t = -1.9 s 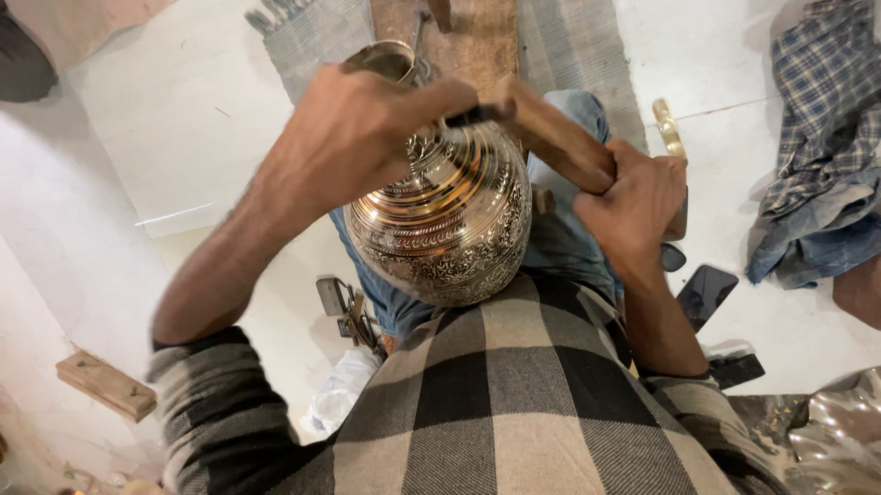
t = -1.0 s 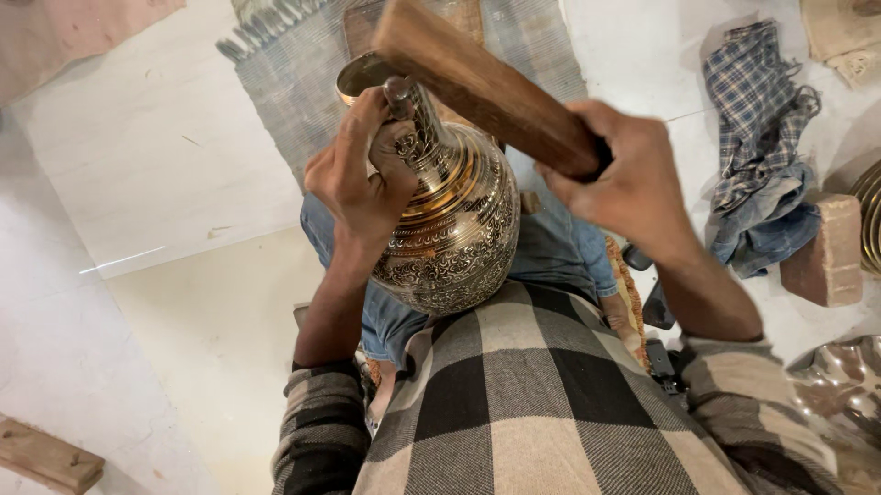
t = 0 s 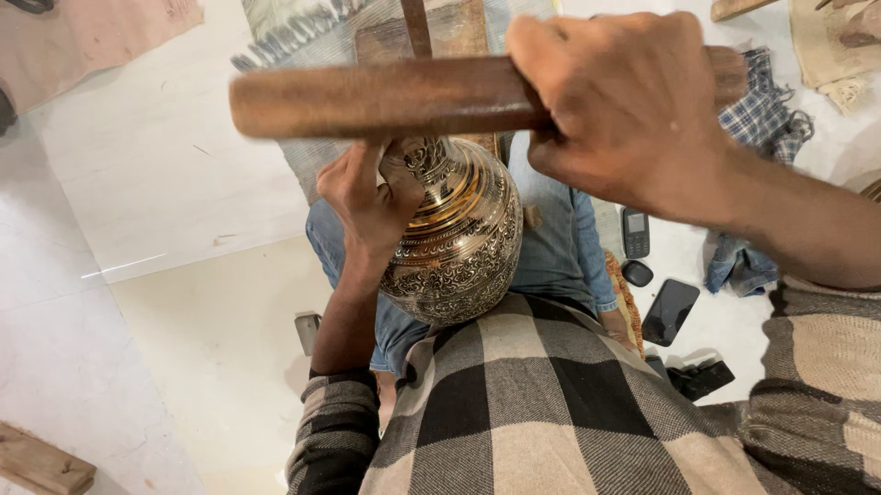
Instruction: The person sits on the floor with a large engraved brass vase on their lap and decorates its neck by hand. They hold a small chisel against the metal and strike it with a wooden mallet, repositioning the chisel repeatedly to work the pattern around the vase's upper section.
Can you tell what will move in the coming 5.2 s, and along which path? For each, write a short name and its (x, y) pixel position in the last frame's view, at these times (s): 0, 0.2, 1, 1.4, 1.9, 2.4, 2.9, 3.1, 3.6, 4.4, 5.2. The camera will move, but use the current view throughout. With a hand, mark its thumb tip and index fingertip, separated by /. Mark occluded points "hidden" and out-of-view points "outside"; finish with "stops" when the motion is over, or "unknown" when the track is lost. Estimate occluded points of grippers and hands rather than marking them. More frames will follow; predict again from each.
wooden mallet stick: (475, 95) (453, 84) (420, 50) (423, 54) (482, 76) (529, 36) (516, 64) (521, 114) (572, 117) (575, 112) (622, 126)
small dark metal chisel: hidden hidden (417, 115) (417, 119) (420, 118) (431, 99) (381, 96) (408, 119) (443, 114) (448, 110) (453, 114)
left hand: (384, 153)/(390, 109) (385, 154)/(391, 105) (391, 157)/(378, 107) (390, 147)/(394, 100) (392, 152)/(403, 103) (388, 147)/(407, 90) (385, 114)/(376, 74) (384, 131)/(403, 98) (393, 136)/(430, 92) (401, 130)/(435, 94) (395, 137)/(440, 90)
right hand: (544, 110)/(551, 73) (530, 96)/(540, 65) (527, 85)/(525, 49) (529, 92)/(537, 69) (544, 104)/(552, 69) (541, 86)/(563, 77) (524, 125)/(532, 110) (509, 174)/(518, 159) (557, 165)/(574, 147) (588, 150)/(601, 137) (589, 165)/(605, 153)

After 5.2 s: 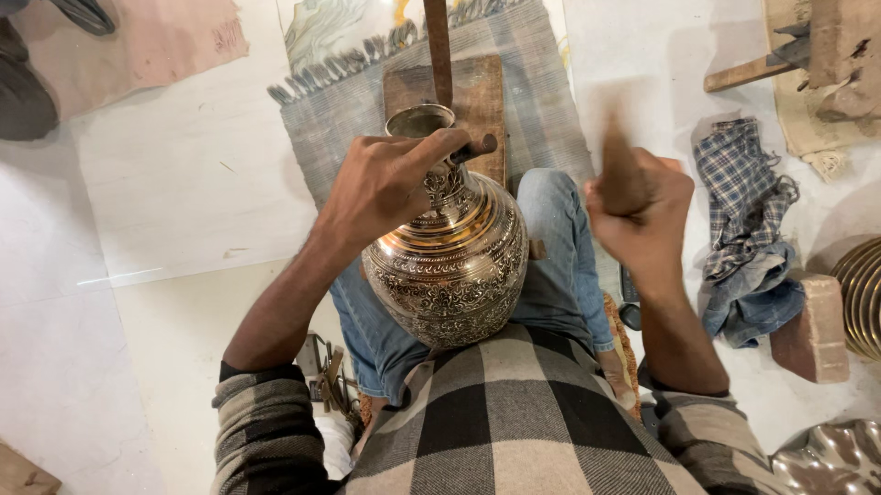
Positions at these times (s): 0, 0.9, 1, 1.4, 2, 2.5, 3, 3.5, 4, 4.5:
wooden mallet stick: (622, 172) (583, 184) (604, 198) (575, 199) (603, 184) (587, 258) (577, 165) (368, 106) (390, 123) (371, 122)
small dark metal chisel: (469, 150) (476, 159) (475, 160) (475, 160) (486, 151) (369, 139) (398, 158) stops
left hand: (414, 167)/(459, 127) (412, 158)/(471, 136) (412, 160)/(467, 141) (422, 159)/(470, 154) (426, 152)/(480, 134) (400, 162)/(381, 125) (408, 154)/(400, 136) (411, 157)/(382, 131) (408, 156)/(399, 136) (409, 155)/(395, 133)
right hand: (592, 205)/(607, 195) (576, 215)/(590, 212) (576, 221)/(588, 212) (573, 217)/(580, 212) (581, 212)/(590, 214) (544, 287)/(559, 282) (584, 243)/(601, 212) (529, 167)/(479, 91) (493, 147)/(445, 65) (461, 152)/(429, 69)

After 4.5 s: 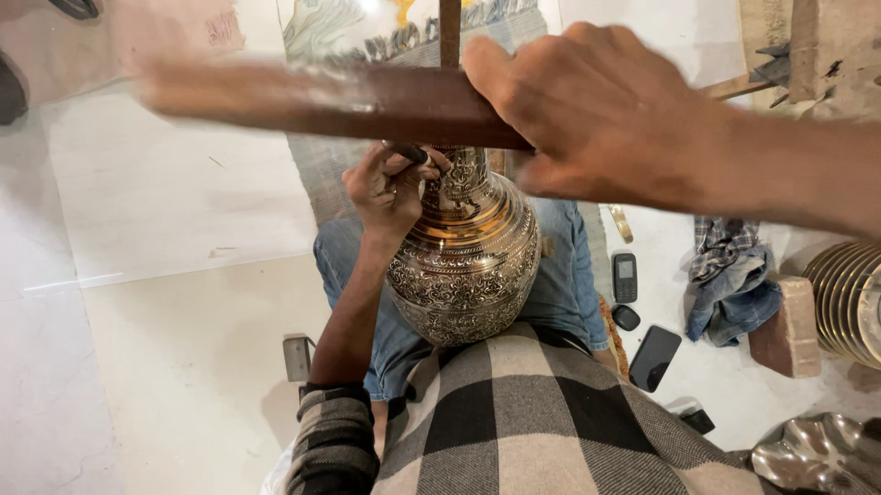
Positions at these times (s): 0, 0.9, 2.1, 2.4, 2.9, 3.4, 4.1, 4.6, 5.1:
wooden mallet stick: (413, 107) (448, 110) (432, 88) (397, 58) (470, 92) (460, 93) (528, 98) (494, 104) (464, 98)
small dark metal chisel: (414, 154) (422, 154) (424, 139) (423, 143) (431, 144) (423, 144) (451, 136) (446, 142) (446, 141)
left hand: (423, 151)/(413, 127) (421, 151)/(416, 126) (426, 144)/(426, 123) (424, 146)/(428, 121) (422, 144)/(427, 121) (429, 143)/(428, 136) (425, 148)/(444, 113) stops
right hand: (501, 140)/(475, 57) (542, 143)/(519, 78) (548, 131)/(527, 73) (546, 129)/(515, 65) (565, 108)/(544, 57) (573, 113)/(550, 69) (582, 183)/(583, 121) (606, 156)/(607, 118) (585, 156)/(581, 115)

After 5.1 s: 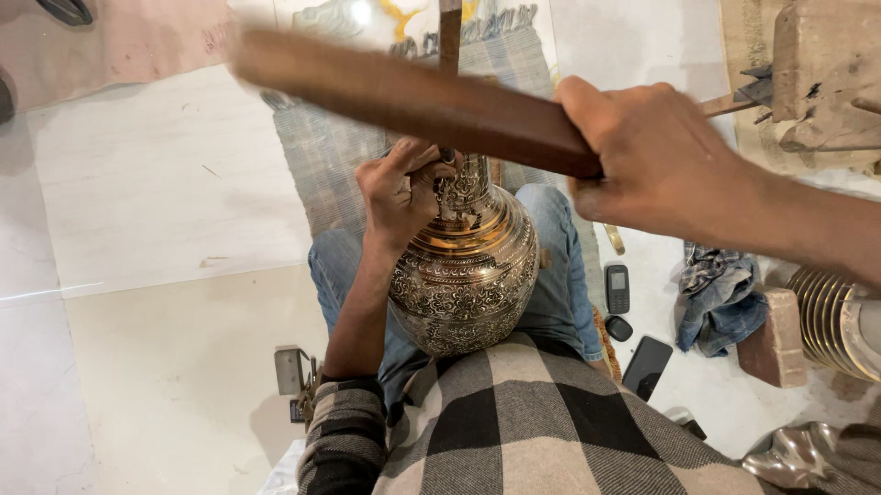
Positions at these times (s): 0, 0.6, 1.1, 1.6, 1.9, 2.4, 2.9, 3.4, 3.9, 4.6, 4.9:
wooden mallet stick: (468, 113) (468, 87) (501, 116) (486, 91) (509, 122) (536, 85) (538, 73) (557, 90) (558, 141) (549, 103) (551, 137)
small dark metal chisel: (447, 154) (447, 144) (449, 152) (451, 146) (452, 154) (477, 142) (463, 136) (406, 108) (451, 141) (446, 131) (474, 143)
left hand: (426, 154)/(441, 123) (423, 163)/(441, 128) (430, 153)/(441, 129) (422, 161)/(442, 131) (430, 153)/(449, 137) (432, 155)/(472, 124) (432, 153)/(453, 126) (429, 131)/(412, 101) (425, 152)/(442, 129) (434, 135)/(447, 112) (421, 163)/(467, 126)
right hand: (586, 171)/(582, 131) (589, 162)/(586, 125) (613, 165)/(606, 125) (599, 162)/(595, 125) (601, 174)/(597, 135) (587, 170)/(594, 137) (593, 155)/(597, 119) (568, 167)/(578, 139) (548, 223)/(561, 208) (530, 185)/(543, 167) (539, 196)/(557, 187)

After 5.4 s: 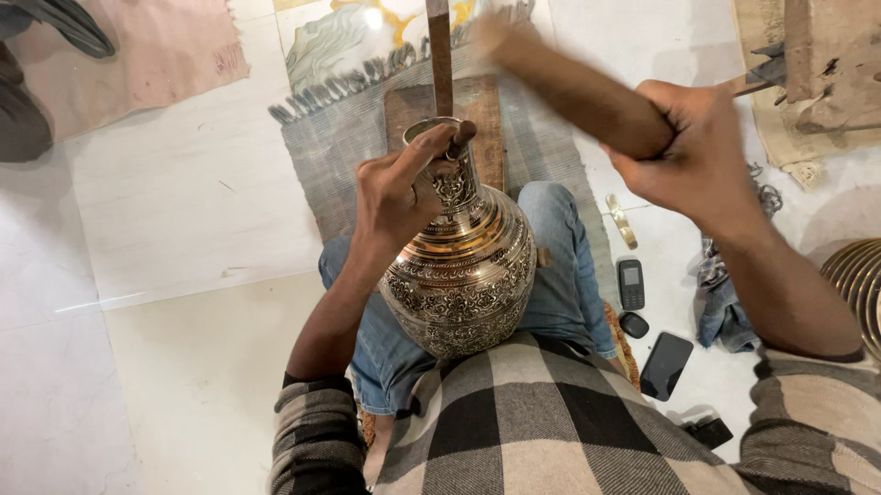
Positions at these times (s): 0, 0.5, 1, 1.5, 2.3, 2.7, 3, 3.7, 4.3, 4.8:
wooden mallet stick: (603, 107) (595, 132) (612, 133) (599, 148) (615, 189) (635, 176) (622, 197) (582, 201) (583, 205) (619, 197)
small dark metal chisel: (460, 140) (459, 148) (465, 145) (467, 150) (477, 157) (493, 160) (493, 158) (470, 128) (488, 159) (487, 163)
left hand: (418, 163)/(446, 127) (418, 165)/(454, 127) (419, 169)/(455, 125) (421, 172)/(460, 127) (422, 170)/(473, 136) (429, 155)/(492, 141) (438, 161)/(490, 134) (447, 131)/(470, 116) (430, 149)/(484, 142) (429, 158)/(484, 138)
right hand: (624, 144)/(636, 136) (630, 154)/(642, 144) (621, 168)/(636, 164) (620, 188)/(637, 171) (617, 217)/(626, 212) (584, 212)/(598, 224) (593, 202)/(602, 207) (561, 238)/(569, 235) (549, 243)/(563, 241) (562, 235)/(568, 233)

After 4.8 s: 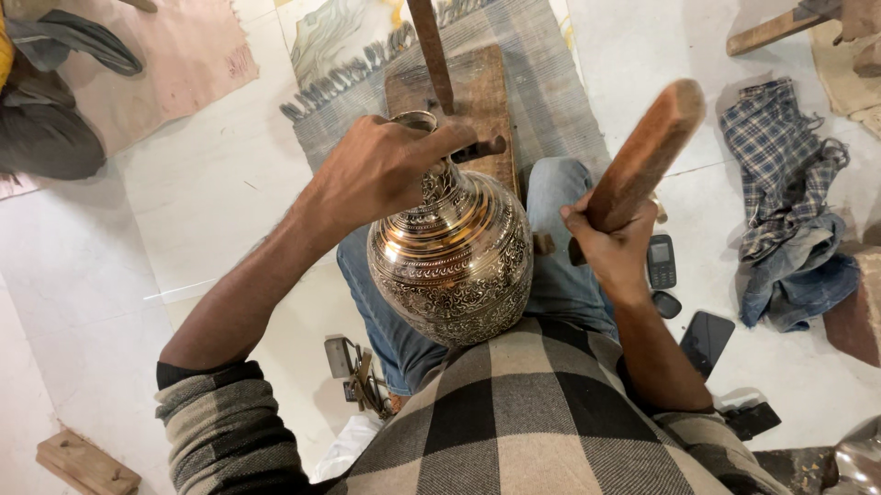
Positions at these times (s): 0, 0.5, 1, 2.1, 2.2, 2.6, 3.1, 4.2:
wooden mallet stick: (633, 172) (572, 191) (604, 202) (587, 184) (652, 193) (642, 197) (607, 182) (603, 192)
small dark metal chisel: (476, 150) (479, 153) (485, 153) (493, 152) (495, 153) (497, 155) (505, 146) (495, 143)
left hand: (417, 150)/(470, 125) (424, 148)/(476, 133) (435, 146)/(487, 129) (429, 138)/(484, 124) (434, 134)/(487, 127) (437, 135)/(496, 127) (450, 140)/(501, 120) (435, 144)/(497, 117)

